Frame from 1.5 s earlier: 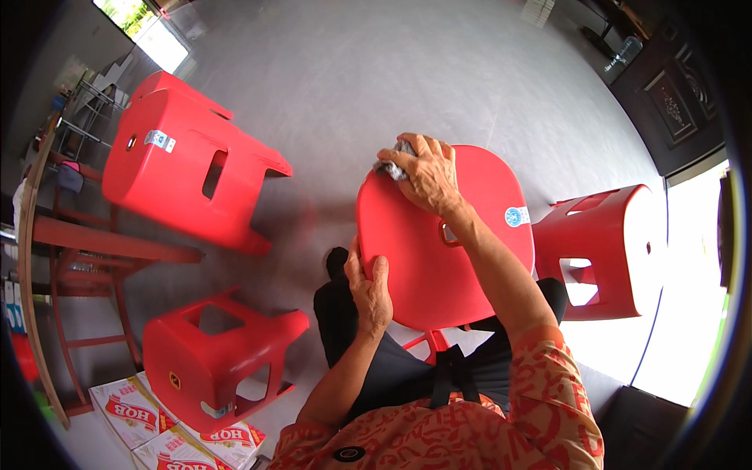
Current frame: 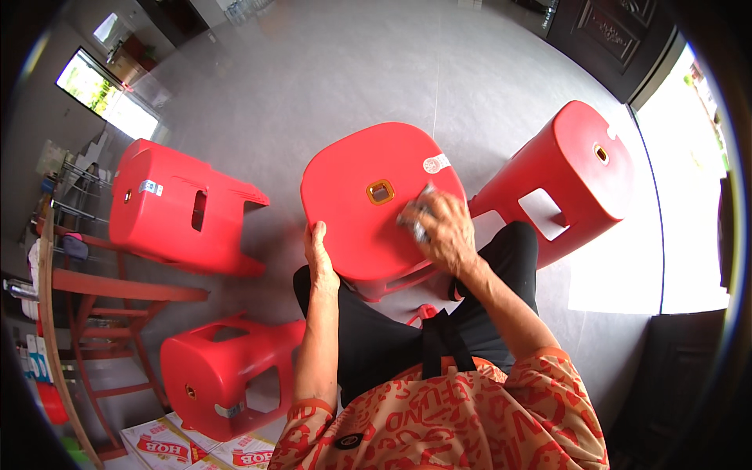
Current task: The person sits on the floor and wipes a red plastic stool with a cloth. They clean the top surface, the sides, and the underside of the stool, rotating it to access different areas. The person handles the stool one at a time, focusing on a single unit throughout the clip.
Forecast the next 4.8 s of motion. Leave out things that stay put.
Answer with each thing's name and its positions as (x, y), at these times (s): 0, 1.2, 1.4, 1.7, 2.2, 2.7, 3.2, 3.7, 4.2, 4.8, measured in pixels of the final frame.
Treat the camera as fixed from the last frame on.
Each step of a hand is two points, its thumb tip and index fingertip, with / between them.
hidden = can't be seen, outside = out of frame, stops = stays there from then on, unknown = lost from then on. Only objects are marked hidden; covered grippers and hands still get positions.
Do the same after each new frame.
red plastic stool: (378, 211) (373, 210) (369, 211) (366, 213) (361, 215) (361, 216) (355, 219) (321, 174) (412, 101) (572, 113)
gray cloth: (419, 216) (464, 207) (468, 212) (463, 226) (459, 226) (458, 217) (447, 194) (410, 200) (557, 255) (657, 240)
left hand: (319, 220)/(319, 217) (312, 227)/(313, 222) (309, 229)/(310, 224) (300, 232)/(310, 226) (296, 230)/(309, 224) (308, 243)/(317, 236) (302, 275)/(308, 258) (244, 267)/(252, 239) (261, 166)/(291, 139) (501, 58)/(519, 67)
right hand: (417, 232)/(407, 215) (459, 201)/(467, 188) (472, 206)/(463, 200) (467, 222)/(460, 219) (457, 220)/(459, 212) (455, 209)/(450, 216) (432, 188)/(426, 197) (372, 215)/(383, 185) (511, 235)/(548, 202) (657, 218)/(653, 211)

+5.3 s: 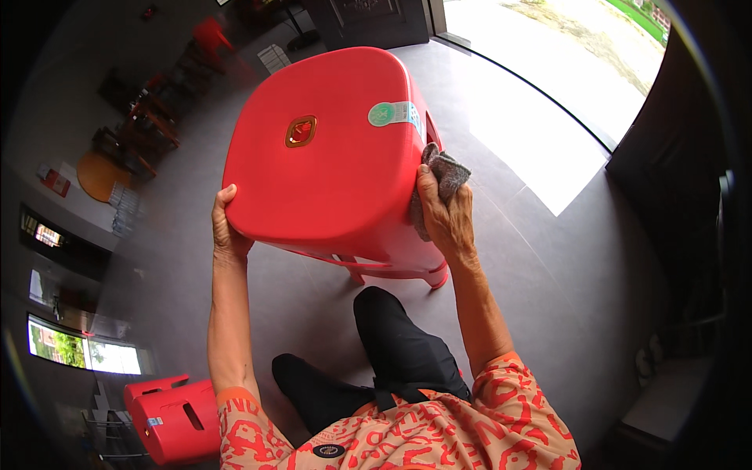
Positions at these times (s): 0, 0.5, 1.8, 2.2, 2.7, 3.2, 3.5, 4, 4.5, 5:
red plastic stool: (333, 162) (371, 180) (372, 211) stops
red plastic stool: outside outside outside outside outside outside outside outside outside (245, 380)
gray cloth: (441, 182) (459, 190) (295, 314) (266, 421) outside outside outside outside (293, 410) (328, 328)
left hand: (233, 185)/(256, 175) (295, 178)/(311, 176) (260, 332)/(269, 329) outside outside outside outside unknown
right hand: (421, 171)/(420, 171) (451, 177)/(449, 186) (283, 312)/(288, 313) (257, 422)/(256, 423) outside outside outside outside (281, 412)/(264, 404) (318, 325)/(312, 324)

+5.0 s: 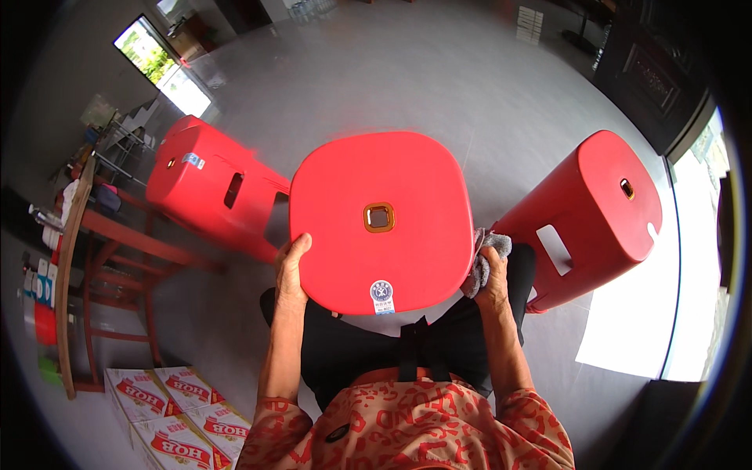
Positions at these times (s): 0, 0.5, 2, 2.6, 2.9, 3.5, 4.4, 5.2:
red plastic stool: (380, 221) (384, 245) (384, 244) (388, 249) (391, 247) (388, 245) (386, 241) (400, 244)
gray cloth: (484, 258) (469, 264) (427, 203) (402, 207) (381, 176) (387, 243) (416, 233) (366, 187)
left hand: (304, 236)/(310, 229) (316, 254)/(323, 249) (384, 281)/(367, 251) (387, 288)/(370, 253) (387, 286)/(371, 252) (385, 285)/(366, 256) (375, 277)/(358, 250) (334, 255)/(319, 244)
right hand: (481, 248)/(475, 241) (466, 253)/(462, 249) (427, 210)/(426, 190) (407, 217)/(403, 193) (385, 184)/(380, 165) (395, 254)/(383, 233) (420, 250)/(415, 222) (373, 200)/(364, 177)

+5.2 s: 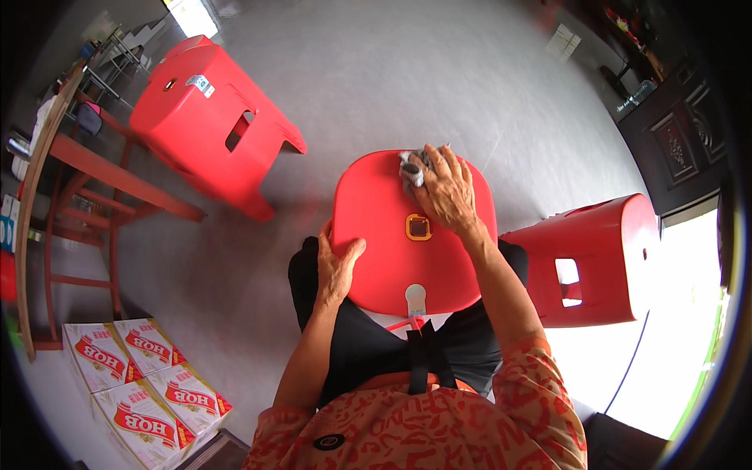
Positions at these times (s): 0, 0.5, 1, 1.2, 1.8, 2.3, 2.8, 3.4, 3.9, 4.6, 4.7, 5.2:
gray cloth: (414, 169) (385, 228) (389, 159) (378, 194) (363, 222) (349, 186) (355, 280) (332, 224) (355, 291) (394, 235) (413, 255) (411, 203)
left hand: (362, 239)/(340, 219) (366, 242)/(341, 218) (367, 243)/(342, 218) (365, 239)/(342, 217) (344, 236)/(339, 218) (335, 234)/(339, 218) (312, 234)/(344, 217) (300, 237)/(330, 221) (313, 231)/(344, 221) (342, 233)/(337, 218) stops
right hand: (417, 186)/(414, 157) (393, 241)/(378, 211) (393, 167)/(391, 145) (387, 206)/(375, 178) (372, 233)/(355, 207) (355, 200)/(345, 175) (364, 294)/(347, 272) (338, 237)/(332, 212) (371, 308)/(348, 279) (402, 249)/(391, 219) (420, 268)/(409, 239) (417, 215)/(414, 185)

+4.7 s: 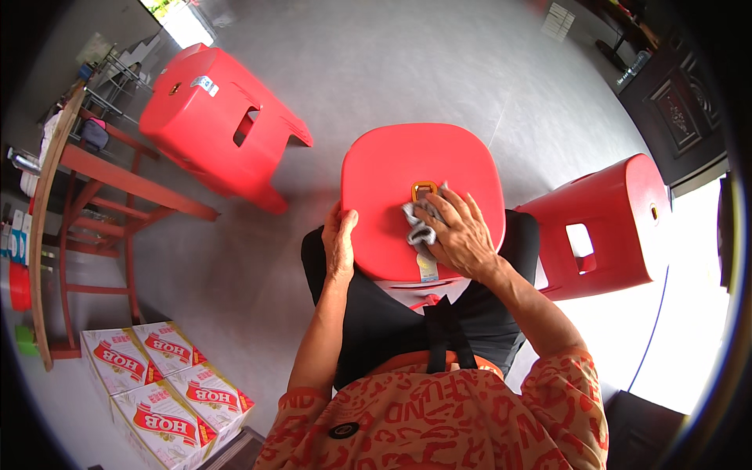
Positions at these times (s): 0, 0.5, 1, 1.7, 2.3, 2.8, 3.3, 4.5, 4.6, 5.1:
gray cloth: (422, 226) (416, 176) (453, 251) (358, 275) (439, 281) (347, 248) (346, 148) (381, 146) (387, 143) (430, 247)
left hand: (352, 210)/(345, 199) (350, 212)/(344, 202) (349, 209)/(345, 200) (343, 205)/(348, 194) (345, 207)/(350, 194) (310, 208)/(351, 196) (344, 212)/(349, 197) (358, 219)/(348, 197) (358, 218)/(348, 197) (353, 212)/(345, 195)
right hand: (430, 239)/(417, 209) (423, 187)/(418, 158) (458, 266)/(442, 239) (372, 283)/(354, 274) (453, 293)/(439, 289) (357, 255)/(340, 239) (354, 150)/(355, 138) (392, 156)/(389, 137) (397, 152)/(395, 135) (444, 267)/(431, 237)

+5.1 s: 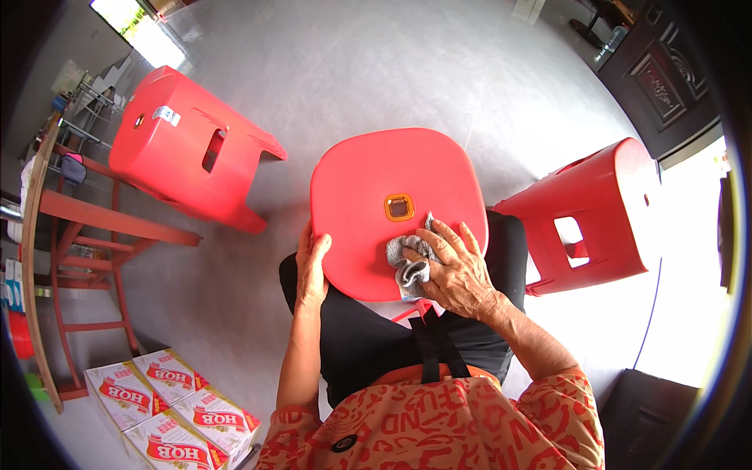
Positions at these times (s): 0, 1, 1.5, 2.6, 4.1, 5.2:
gray cloth: (410, 263) (332, 223) (440, 226) (455, 253) (442, 159) (445, 184)
left hand: (327, 234)/(319, 215) (312, 229)/(323, 215) (409, 243)/(395, 211) (400, 224)/(393, 185) (409, 243)/(395, 192) (409, 233)/(399, 186)
right hand: (427, 282)/(410, 253) (343, 239)/(329, 216) (450, 243)/(443, 217) (448, 258)/(450, 235) (450, 155)/(434, 158) (444, 195)/(453, 165)

